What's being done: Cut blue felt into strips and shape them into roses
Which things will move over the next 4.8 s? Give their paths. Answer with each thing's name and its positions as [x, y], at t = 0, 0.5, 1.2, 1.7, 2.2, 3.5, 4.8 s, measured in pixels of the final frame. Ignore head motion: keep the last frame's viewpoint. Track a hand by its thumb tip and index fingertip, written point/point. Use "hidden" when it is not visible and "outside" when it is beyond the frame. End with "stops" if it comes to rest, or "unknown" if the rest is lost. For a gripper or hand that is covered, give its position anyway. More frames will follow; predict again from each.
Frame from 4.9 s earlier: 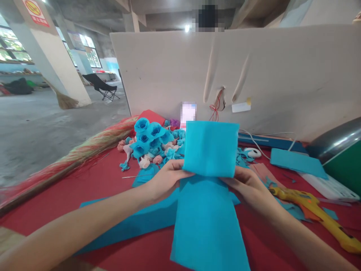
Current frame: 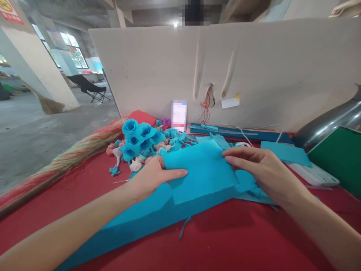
folded blue felt sheet: [200, 172] [207, 193] [192, 246] [187, 228] [203, 212] [214, 204] [209, 190]
left hand: [190, 172]/[186, 173] [188, 194]/[197, 187] [203, 227]/[195, 211] [195, 208]/[184, 207] [201, 189]/[199, 181] [203, 198]/[195, 199] [186, 171]/[190, 175]
right hand: [224, 157]/[221, 156] [226, 163]/[221, 168] [199, 212]/[206, 227] [212, 210]/[220, 227] [206, 180]/[211, 190] [208, 181]/[203, 196] [218, 173]/[212, 174]

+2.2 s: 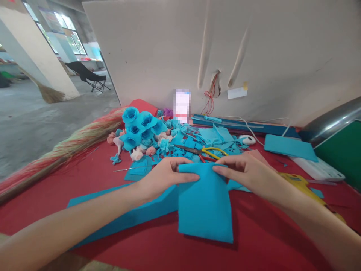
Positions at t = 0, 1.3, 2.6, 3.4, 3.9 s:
folded blue felt sheet: [205, 202] [217, 195] [212, 181] [213, 196] [216, 212]
left hand: [203, 179]/[201, 172] [205, 188]/[197, 189] [189, 160]/[193, 165] [186, 170]/[188, 177] [182, 165]/[187, 186]
right hand: [209, 170]/[214, 181] [211, 172]/[205, 186] [223, 163]/[216, 164] [228, 166]/[227, 180] [232, 177]/[230, 198]

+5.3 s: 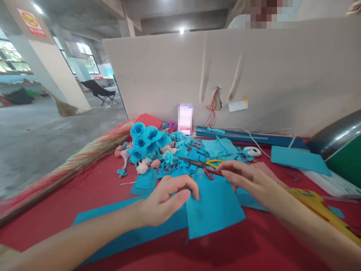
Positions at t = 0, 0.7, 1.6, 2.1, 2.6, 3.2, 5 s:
folded blue felt sheet: [213, 205] [226, 211] [213, 218] [226, 202] [221, 209] [204, 203] [184, 149]
left hand: [192, 190]/[197, 202] [202, 199]/[194, 226] [213, 201]/[192, 215] [195, 171]/[194, 186] [210, 211]/[214, 221] [199, 183]/[200, 181] [202, 222]/[206, 219]
right hand: [220, 171]/[216, 176] [219, 178]/[219, 190] [210, 183]/[207, 192] [224, 169]/[221, 177] [217, 176]/[216, 188] [207, 192]/[210, 201] unknown

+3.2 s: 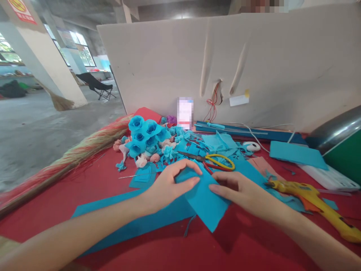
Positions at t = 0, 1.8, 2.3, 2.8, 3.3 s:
folded blue felt sheet: [204, 196] [184, 143] [184, 143] [180, 135] [181, 132]
left hand: [199, 176]/[200, 174] [201, 214]/[206, 211] [183, 224]/[191, 215] [189, 229]/[188, 217] [190, 230]/[191, 213]

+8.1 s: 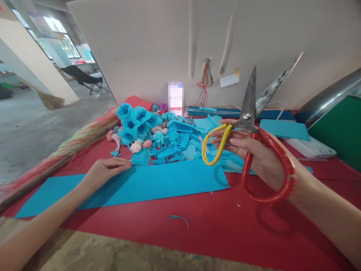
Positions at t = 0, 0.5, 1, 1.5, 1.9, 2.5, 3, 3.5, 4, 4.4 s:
long blue felt strip: [141, 183] [141, 183] [141, 183] [141, 183] [141, 183] [141, 183] [141, 183] [141, 183] [141, 183] [152, 195]
scissors with red and yellow handles: [245, 129] [255, 127] [266, 121] [264, 125] [272, 125] [241, 142] [233, 143] [261, 123] [273, 117] [264, 124]
left hand: [129, 166]/[130, 165] [258, 232]/[264, 226] [247, 192]/[239, 196] [249, 184]/[248, 208] [242, 179]/[239, 198] [238, 194]/[223, 200] [239, 177]/[227, 193] [213, 144]/[209, 155] [209, 132]/[211, 129] [203, 169]/[205, 165]
right hand: [228, 136]/[217, 131] [234, 135]/[230, 111] [241, 127]/[238, 119] [237, 129]/[235, 120] [241, 129]/[244, 119] [222, 140]/[227, 138] [231, 135]/[222, 139] [242, 117]/[241, 120] [253, 110]/[250, 115] [237, 129]/[247, 128]

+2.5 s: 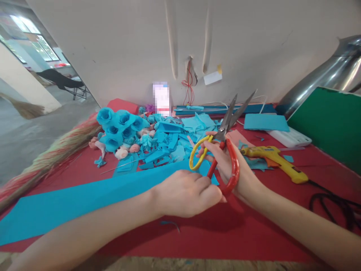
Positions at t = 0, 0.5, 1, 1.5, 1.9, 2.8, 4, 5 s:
long blue felt strip: [120, 192] [120, 192] [120, 192] [120, 192] [133, 205] [110, 196] [101, 197] [92, 197]
scissors with red and yellow handles: [219, 141] [212, 142] [237, 120] [248, 113] [240, 120] [256, 231] [239, 228] [239, 228]
left hand: [221, 193]/[208, 200] [221, 176]/[210, 194] [197, 144]/[193, 155] [195, 131]/[197, 128] [190, 169]/[192, 164] [151, 160]/[154, 157] [141, 156]/[147, 154] [137, 155]/[144, 153]
right hand: [203, 139]/[209, 136] [213, 133]/[205, 138] [221, 114]/[221, 118] [231, 107]/[229, 112] [217, 127]/[228, 125] [275, 229]/[244, 213] [212, 185]/[204, 174] [167, 196]/[173, 179]

